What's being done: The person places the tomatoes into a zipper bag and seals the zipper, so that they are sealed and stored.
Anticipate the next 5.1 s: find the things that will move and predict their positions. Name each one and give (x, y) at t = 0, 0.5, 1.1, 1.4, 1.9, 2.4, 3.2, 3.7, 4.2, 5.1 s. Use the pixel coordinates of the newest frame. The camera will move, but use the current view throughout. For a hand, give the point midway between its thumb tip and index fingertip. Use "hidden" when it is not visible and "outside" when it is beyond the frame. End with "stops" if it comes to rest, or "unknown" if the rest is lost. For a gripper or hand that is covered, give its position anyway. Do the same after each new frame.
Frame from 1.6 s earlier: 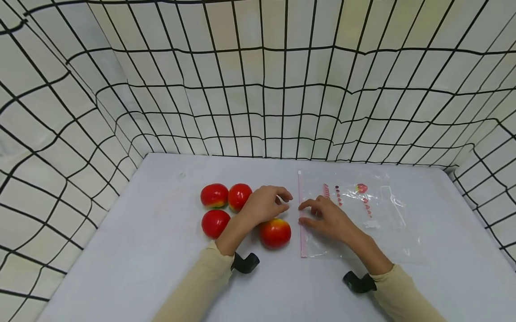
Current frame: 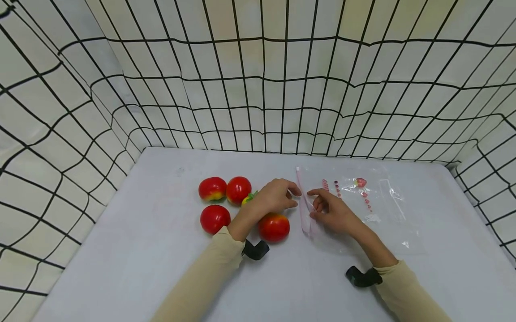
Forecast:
clear zipper bag: (359, 209) (358, 209) (357, 210) (357, 210) (355, 204) (353, 199) (352, 194) (358, 192) stops
left hand: (289, 200) (290, 207) (290, 207) (290, 207) (290, 207) (290, 208) (292, 200) (285, 199) (273, 215) (273, 228)
right hand: (299, 204) (300, 202) (304, 206) (307, 205) (317, 199) (323, 191) (320, 185) stops

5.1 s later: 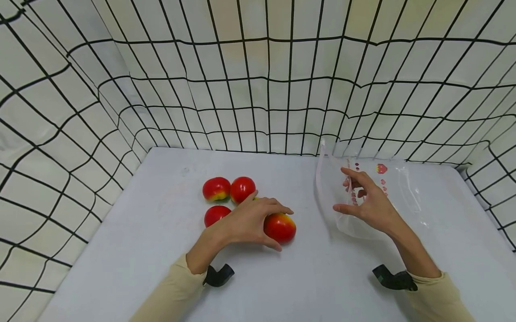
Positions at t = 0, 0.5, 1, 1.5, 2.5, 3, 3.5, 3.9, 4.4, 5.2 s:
red tomato with yellow patch: (280, 228) (284, 223) (292, 202) (295, 190) (306, 181) (309, 177) (314, 175) (315, 172) (324, 173) (327, 178)
left hand: (277, 230) (279, 224) (285, 201) (287, 189) (297, 180) (298, 174) (303, 172) (303, 170) (310, 171) (313, 177)

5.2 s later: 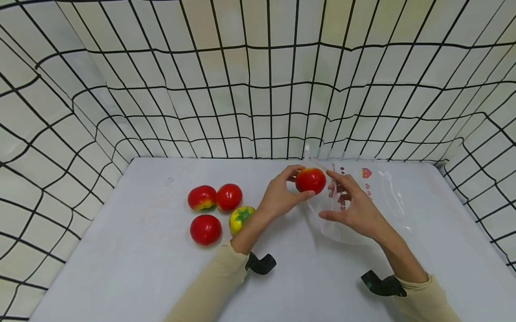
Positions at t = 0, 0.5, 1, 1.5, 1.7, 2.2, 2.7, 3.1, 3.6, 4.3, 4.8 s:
red tomato with yellow patch: (310, 182) (313, 185) (313, 187) (316, 190) (317, 190) (326, 195) stops
left hand: (298, 181) (300, 184) (302, 187) (306, 189) (306, 189) (304, 187) (294, 184) (285, 185) (273, 192) (262, 201) (254, 205)

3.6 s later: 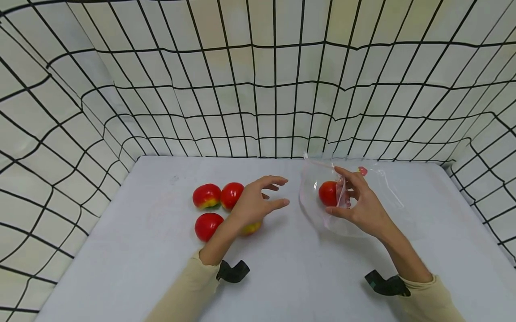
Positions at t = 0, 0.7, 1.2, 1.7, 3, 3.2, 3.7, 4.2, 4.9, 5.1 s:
yellow tomato with green stem: (251, 224) (251, 224) (251, 224) (251, 224) (255, 219) (259, 214) (265, 203) (271, 196) (281, 191) (283, 189)
left hand: (278, 191) (266, 200) (258, 204) (252, 208) (251, 221) (255, 214) (260, 202) (264, 196) (273, 191) (275, 189)

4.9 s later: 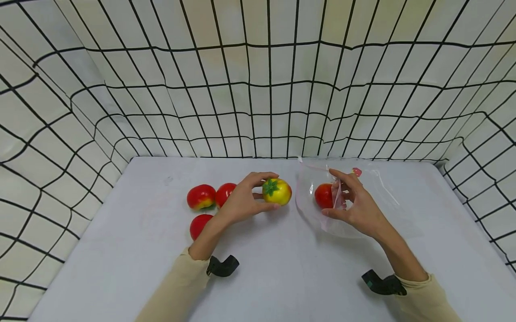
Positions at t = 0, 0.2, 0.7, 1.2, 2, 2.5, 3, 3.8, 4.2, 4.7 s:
yellow tomato with green stem: (277, 192) (279, 190) (287, 187) (293, 188) (302, 190) (306, 192) (314, 195) stops
left hand: (269, 191) (271, 189) (277, 185) (282, 187) (290, 188) (295, 192) (300, 194) (301, 194) (296, 193) (285, 191)

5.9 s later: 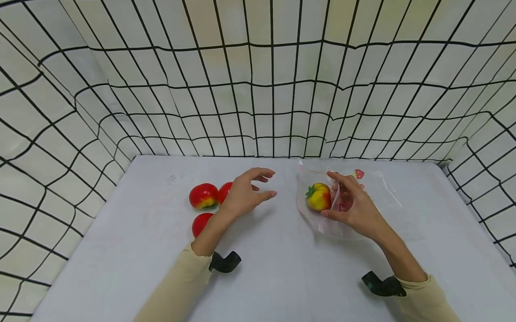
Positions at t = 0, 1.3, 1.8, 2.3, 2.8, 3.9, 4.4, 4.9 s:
glossy red tomato: (228, 194) (228, 194) (228, 194) (228, 194) (238, 198) (246, 193) (254, 188) (262, 185)
left hand: (264, 183) (236, 181) (228, 182) (226, 187) (232, 198) (240, 192) (247, 187) (255, 183)

